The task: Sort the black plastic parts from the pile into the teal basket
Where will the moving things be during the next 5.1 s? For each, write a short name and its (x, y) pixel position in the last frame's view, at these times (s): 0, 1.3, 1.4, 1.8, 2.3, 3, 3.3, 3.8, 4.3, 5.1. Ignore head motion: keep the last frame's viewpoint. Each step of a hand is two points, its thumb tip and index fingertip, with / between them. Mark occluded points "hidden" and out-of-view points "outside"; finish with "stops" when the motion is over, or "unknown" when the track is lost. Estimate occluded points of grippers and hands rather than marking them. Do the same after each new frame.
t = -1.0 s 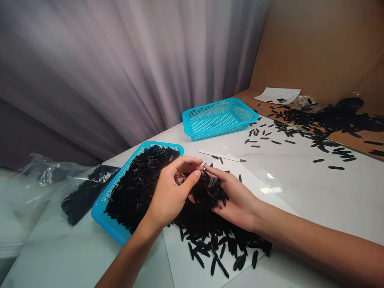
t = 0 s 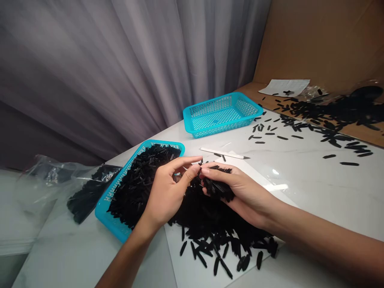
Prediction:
handful of black plastic parts: (218, 186) (220, 184) (220, 184) (219, 188) (215, 195) (217, 194) (217, 192) (215, 190) (220, 187) (221, 185)
left hand: (200, 164)/(204, 159) (198, 164)/(200, 175) (197, 164)/(199, 175) (183, 158)/(182, 174) (198, 172)/(174, 180) (206, 187)/(206, 180) (212, 197)/(209, 183) (199, 178)/(202, 175) (199, 172)/(196, 170) (196, 164)/(196, 167)
right hand: (202, 170)/(200, 170) (205, 162)/(206, 171) (205, 162)/(205, 173) (202, 164)/(205, 180) (197, 171)/(199, 188) (202, 166)/(196, 182) (202, 165)/(197, 181) (200, 168)/(196, 180) (201, 169)/(196, 175) (204, 163)/(204, 174)

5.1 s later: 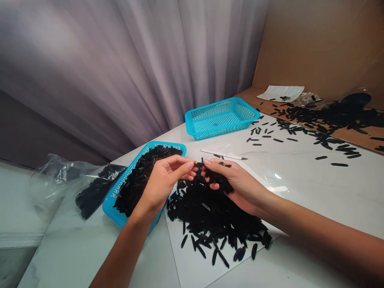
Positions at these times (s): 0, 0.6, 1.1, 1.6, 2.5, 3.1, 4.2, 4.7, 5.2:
left hand: (196, 161)/(197, 165) (200, 164)/(198, 163) (198, 164)/(197, 163) (197, 167)/(196, 169) (201, 173)/(197, 172) (191, 174)/(204, 170) (203, 173)/(202, 165) (199, 170)/(197, 163) (183, 160)/(176, 143)
right hand: (204, 160)/(204, 171) (200, 166)/(202, 176) (200, 171)/(199, 173) (200, 170)/(200, 174) (202, 165)/(204, 174) (204, 164)/(207, 173) (202, 164)/(206, 173) (201, 167)/(204, 171) (204, 161)/(199, 167)

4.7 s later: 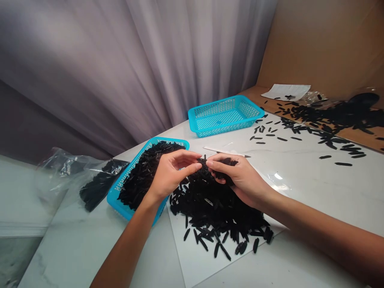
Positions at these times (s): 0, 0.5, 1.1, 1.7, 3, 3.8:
left hand: (204, 166)/(202, 158) (187, 155)/(180, 139) (208, 173)/(210, 170) (206, 169)/(202, 166) (204, 164)/(203, 162) (207, 167)/(203, 164)

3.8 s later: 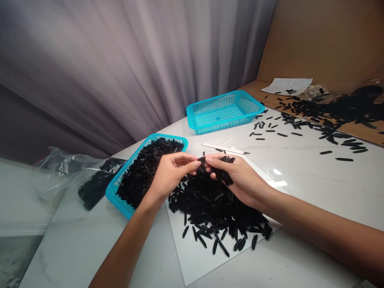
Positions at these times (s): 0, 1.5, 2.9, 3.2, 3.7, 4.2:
left hand: (205, 165)/(201, 161) (200, 165)/(204, 162) (179, 152)/(176, 149) (199, 162)/(195, 159) (200, 163)/(197, 160) (199, 163)/(197, 160)
right hand: (205, 158)/(203, 162) (205, 154)/(205, 163) (210, 150)/(203, 158) (202, 161)/(202, 165) stops

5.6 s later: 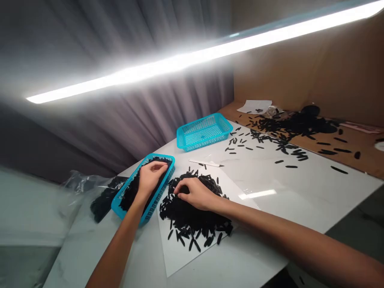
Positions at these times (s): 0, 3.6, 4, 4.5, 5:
pile of black plastic parts: (193, 213) (193, 213) (199, 210) (199, 203) (194, 205)
left hand: (168, 162)/(167, 163) outside (195, 248)/(187, 195) (202, 236)/(188, 184) (206, 229)/(188, 183)
right hand: (180, 196)/(174, 195) (187, 194)/(181, 199) (227, 229)/(212, 188) (225, 235)/(198, 184) (214, 231)/(188, 184)

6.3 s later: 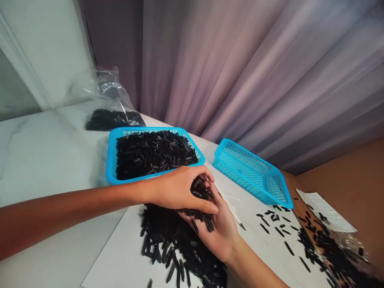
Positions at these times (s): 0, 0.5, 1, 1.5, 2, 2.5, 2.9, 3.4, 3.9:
handful of black plastic parts: (202, 198) (198, 203) (201, 206) (202, 209) (203, 210) (204, 208) (203, 210) (204, 214) (204, 211)
left hand: (214, 210)/(216, 186) (201, 183)/(208, 181) (195, 184)/(202, 184) (196, 191)/(193, 192) (198, 184)/(198, 187) (199, 181)/(199, 187) (184, 147)/(184, 148) (196, 190)/(207, 193) (198, 186)/(202, 185)
right hand: (205, 180)/(195, 179) (206, 179)/(195, 181) (199, 188)/(198, 184) (199, 190)/(199, 192) (202, 187)/(198, 192) (203, 188)/(198, 193) (197, 191)/(195, 190) (195, 197)/(201, 198) (198, 191)/(198, 192)

